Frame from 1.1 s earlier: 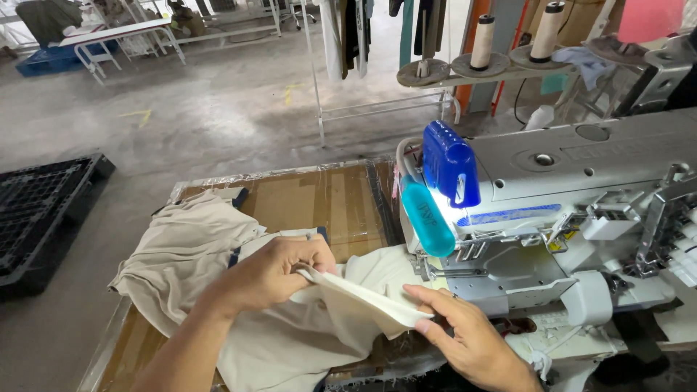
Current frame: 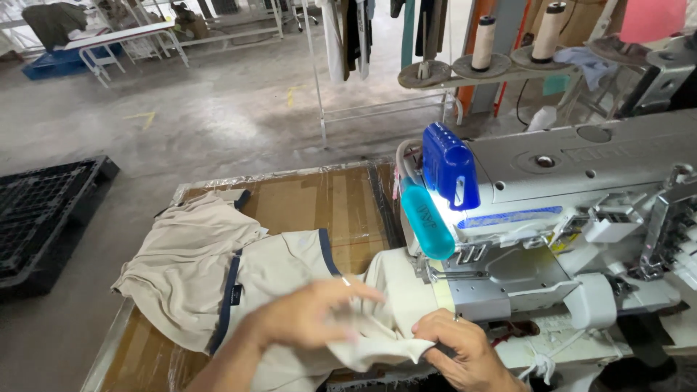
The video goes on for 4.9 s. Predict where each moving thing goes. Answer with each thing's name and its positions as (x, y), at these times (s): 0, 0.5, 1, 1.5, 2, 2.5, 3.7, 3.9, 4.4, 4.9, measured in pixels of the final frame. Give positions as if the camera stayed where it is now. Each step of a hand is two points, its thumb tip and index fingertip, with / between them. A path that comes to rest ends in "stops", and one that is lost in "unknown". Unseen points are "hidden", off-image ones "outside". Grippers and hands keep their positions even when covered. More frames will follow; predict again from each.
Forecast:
beige T-shirt with navy trim: (316, 285) (316, 318) (303, 303) (319, 309) (326, 318) (308, 347) (309, 308) (306, 307) (299, 307) (297, 307)
left hand: (351, 326)/(378, 297) (300, 299)/(330, 300) (206, 266)/(215, 261) (264, 263)/(266, 272) (309, 272)/(303, 280) (370, 313)/(367, 320) (400, 331)/(413, 302) (400, 321)/(411, 293) (401, 302)/(406, 276) (400, 299)/(406, 268)
right hand: (418, 343)/(417, 341) (420, 339)/(417, 341) (415, 344)/(417, 340) (417, 346)/(413, 340) (421, 346)/(416, 344) (420, 346)/(415, 343) (436, 329)/(431, 325) (432, 318)/(429, 314) (427, 299)/(425, 296) (426, 293)/(427, 292)

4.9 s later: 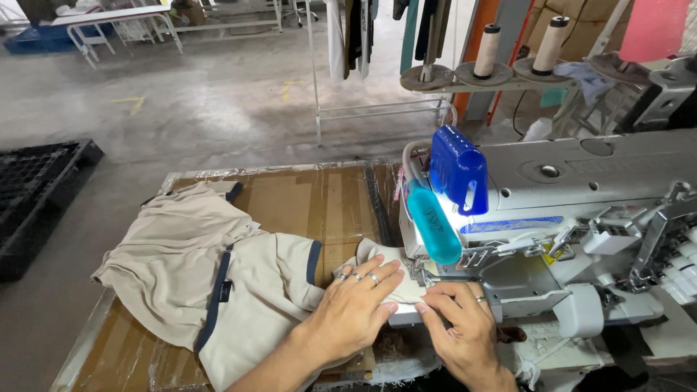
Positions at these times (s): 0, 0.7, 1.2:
left hand: (393, 305)/(401, 275) (388, 305)/(402, 280) (393, 280)/(401, 277)
right hand: (421, 301)/(422, 300) (423, 295)/(423, 297) (433, 328)/(432, 320)

